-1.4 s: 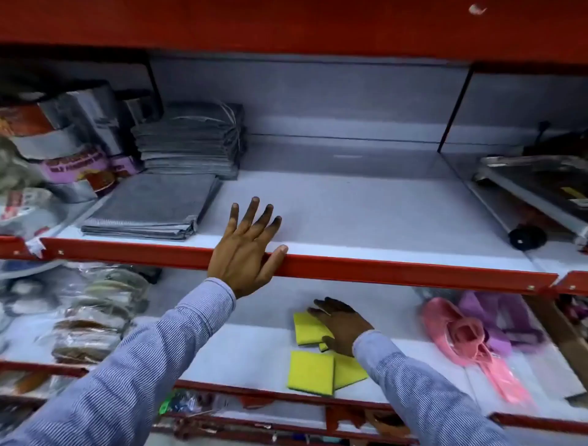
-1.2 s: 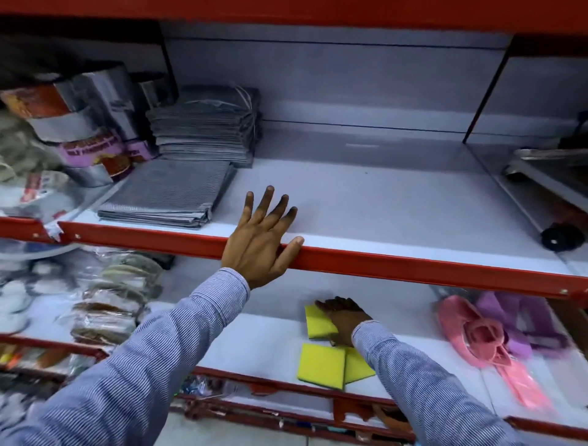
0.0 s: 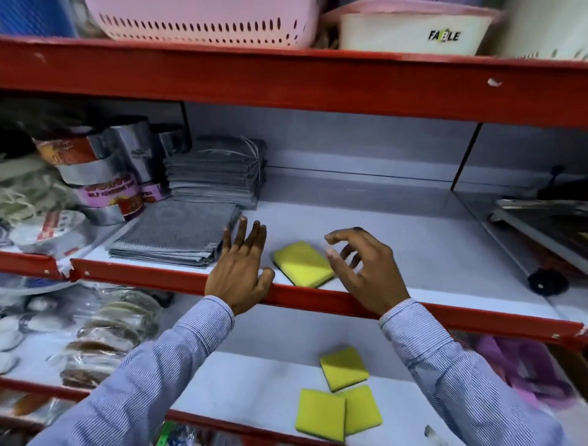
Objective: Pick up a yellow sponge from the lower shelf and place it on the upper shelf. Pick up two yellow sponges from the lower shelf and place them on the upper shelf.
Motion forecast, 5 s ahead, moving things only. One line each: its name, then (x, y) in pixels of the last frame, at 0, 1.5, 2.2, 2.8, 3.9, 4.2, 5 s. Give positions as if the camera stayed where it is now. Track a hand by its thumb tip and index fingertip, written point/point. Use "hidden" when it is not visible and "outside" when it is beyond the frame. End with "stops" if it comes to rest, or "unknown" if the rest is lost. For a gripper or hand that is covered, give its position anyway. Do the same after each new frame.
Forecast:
yellow sponge: (321, 414) (362, 256) (339, 260) stops
yellow sponge: (360, 409) (360, 409) (360, 409) (345, 379) (388, 276) stops
yellow sponge: (344, 368) (344, 368) (344, 368) (344, 368) (344, 368) (337, 360) (339, 355)
left hand: (269, 273)/(261, 229) (273, 279)/(268, 241) (270, 280)/(274, 251) (271, 278)/(275, 251) stops
right hand: (330, 251)/(328, 246) (359, 251)/(383, 232) (359, 341)/(347, 337) (332, 394)/(352, 367) (393, 311)/(389, 308) (351, 370)/(336, 344) (341, 383)/(328, 318)

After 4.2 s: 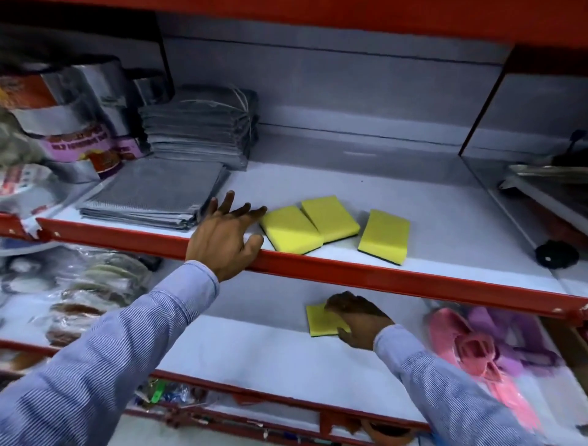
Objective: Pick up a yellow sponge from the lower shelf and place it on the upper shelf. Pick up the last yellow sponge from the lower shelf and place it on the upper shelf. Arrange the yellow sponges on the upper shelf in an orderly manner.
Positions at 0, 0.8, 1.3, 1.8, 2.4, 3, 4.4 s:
yellow sponge: (330, 218) (330, 218) (330, 218) (330, 218) (330, 218) (339, 229) (354, 241)
yellow sponge: (384, 236) (384, 236) (384, 236) (389, 241) (405, 251) (399, 249) (399, 249)
yellow sponge: (325, 319) (324, 320) (447, 245) (453, 256) (466, 261) (455, 260) hidden
left hand: (256, 236)/(263, 207) (257, 238)/(261, 211) (257, 237)/(263, 206) (378, 231)/(397, 218) (404, 260)/(409, 244) (381, 213)/(377, 198) (288, 228)/(290, 203)
right hand: (339, 329)/(325, 304) (326, 346)/(315, 280) (425, 233)/(466, 232) (435, 252)/(429, 232) (434, 260)/(430, 240) (417, 251)/(420, 235) (414, 253)/(411, 233)

